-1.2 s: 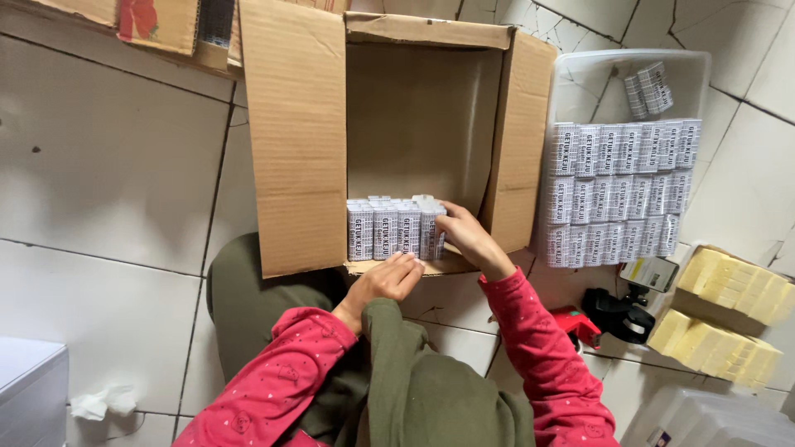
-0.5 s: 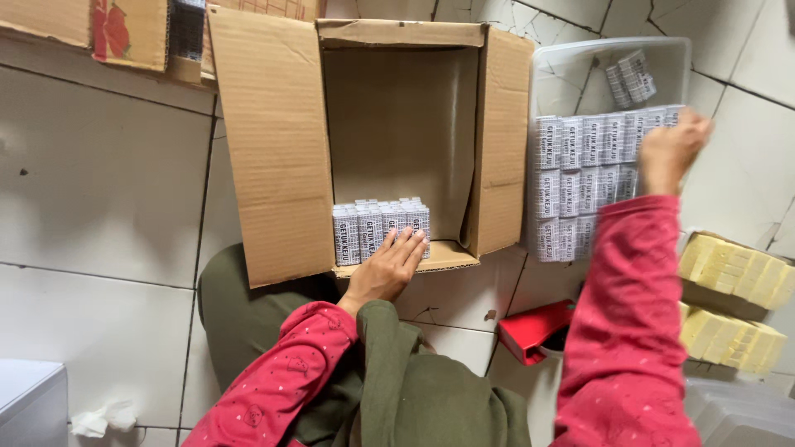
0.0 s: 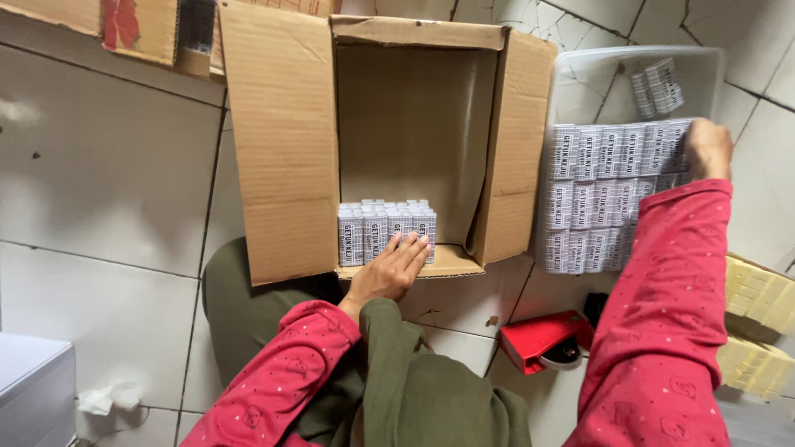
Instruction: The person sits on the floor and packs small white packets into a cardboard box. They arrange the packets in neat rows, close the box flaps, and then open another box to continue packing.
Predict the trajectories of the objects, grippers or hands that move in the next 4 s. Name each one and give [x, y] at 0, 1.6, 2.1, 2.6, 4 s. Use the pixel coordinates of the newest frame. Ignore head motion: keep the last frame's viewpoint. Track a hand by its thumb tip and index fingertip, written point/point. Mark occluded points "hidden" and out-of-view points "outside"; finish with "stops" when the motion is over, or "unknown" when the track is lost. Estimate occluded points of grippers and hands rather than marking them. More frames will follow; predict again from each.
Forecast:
white printed packet bundle: [684, 143] [459, 232] [445, 234] stops
white printed packet bundle: [667, 147] [667, 147] [667, 147] [678, 144] [463, 169]
left hand: [409, 262]/[429, 247] [418, 260]/[427, 249] [423, 259]/[432, 246] [438, 259]/[455, 244] [476, 172]/[458, 156]
right hand: [697, 132]/[695, 140] [468, 235]/[461, 188] [447, 236]/[449, 239] [684, 141]/[688, 129] [458, 253]/[461, 246]

